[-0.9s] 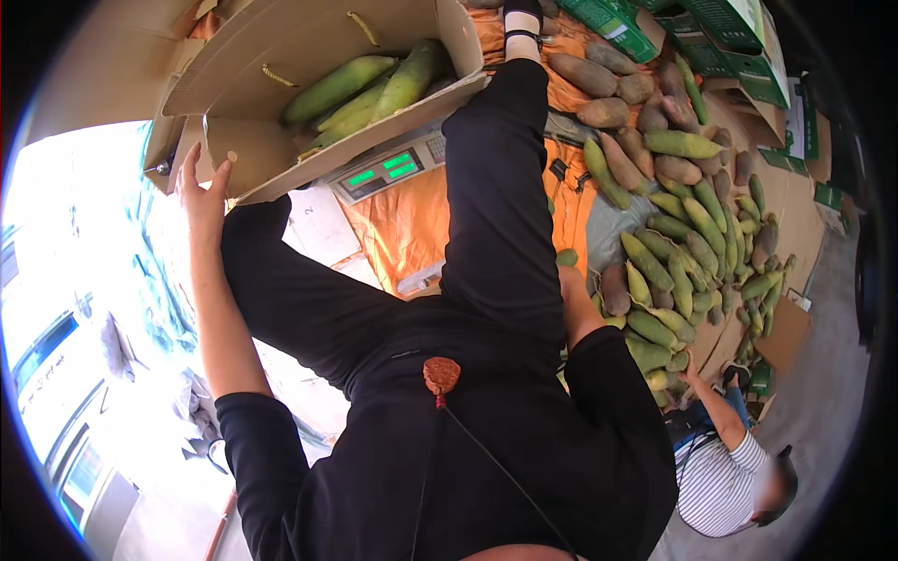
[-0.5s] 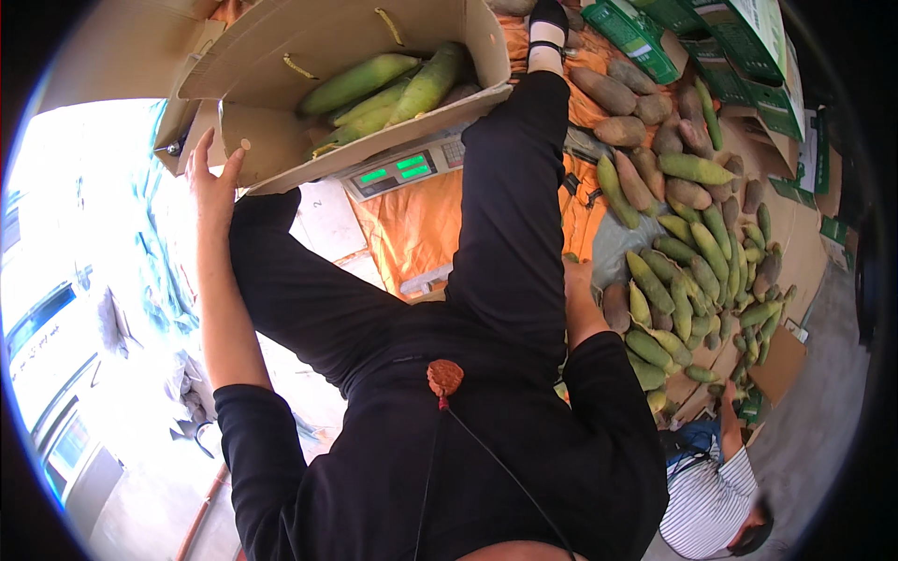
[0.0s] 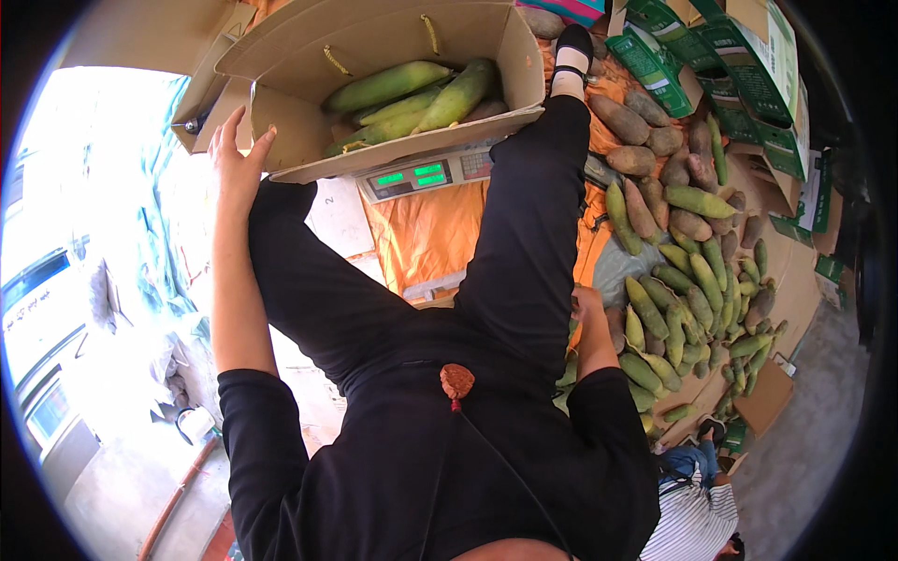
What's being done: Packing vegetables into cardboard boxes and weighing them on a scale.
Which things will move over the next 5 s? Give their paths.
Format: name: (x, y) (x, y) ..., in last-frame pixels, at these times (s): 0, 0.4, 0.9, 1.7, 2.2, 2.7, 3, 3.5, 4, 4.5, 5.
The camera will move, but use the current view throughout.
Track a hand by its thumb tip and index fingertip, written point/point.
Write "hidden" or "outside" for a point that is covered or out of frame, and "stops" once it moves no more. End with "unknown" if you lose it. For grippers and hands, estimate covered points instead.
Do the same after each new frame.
open cardboard box with yellow rope handles: (390, 93) (390, 93) (390, 93) (390, 93) (390, 93) (390, 93) (390, 93) (390, 93) (390, 93) (397, 79) (369, 70)
long green radish: (586, 279) (604, 279) (635, 44) (311, 106) (311, 106) (327, 96) (377, 109) (369, 110) stops
left hand: (269, 134)/(241, 109) (273, 135)/(245, 107) (278, 139)/(250, 109) (280, 138)/(253, 109) (276, 130)/(253, 103) (330, 94)/(319, 77) (355, 106)/(360, 74) (234, 124)/(226, 107) (279, 113)/(258, 109) (293, 118)/(288, 127) (281, 123)/(278, 129)
right hand: (567, 287)/(575, 286) (617, 273)/(635, 271) (693, 75)/(738, 43) (414, 64)/(409, 31) (614, 194)/(615, 185) (586, 228)/(586, 220) (588, 237)/(588, 229) (592, 225)/(592, 216) (584, 79)/(588, 74) (524, 62)/(528, 64) (515, 28)/(513, 31)

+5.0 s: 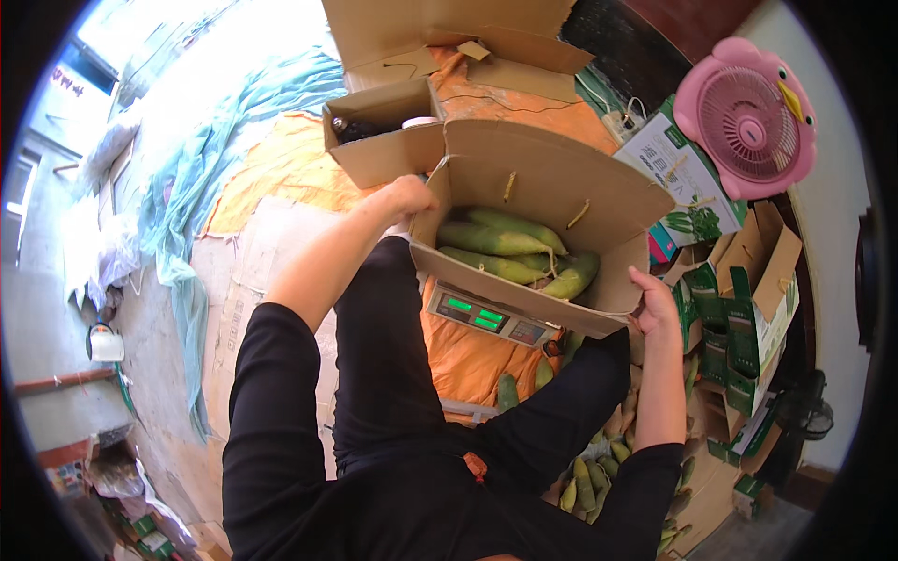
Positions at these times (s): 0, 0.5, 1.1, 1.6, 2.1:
open cardboard box with yellow rope handles: (530, 229) (440, 165) (263, 341) (285, 410) (250, 401)
left hand: (436, 207)/(425, 205) (306, 144)/(308, 149) (206, 381)/(210, 378) (237, 438)/(240, 442) (220, 354)/(214, 343)
right hand: (633, 268)/(627, 265) (625, 152)/(613, 158) (309, 320)/(318, 316) (331, 398)/(340, 383) (468, 251)/(467, 231)

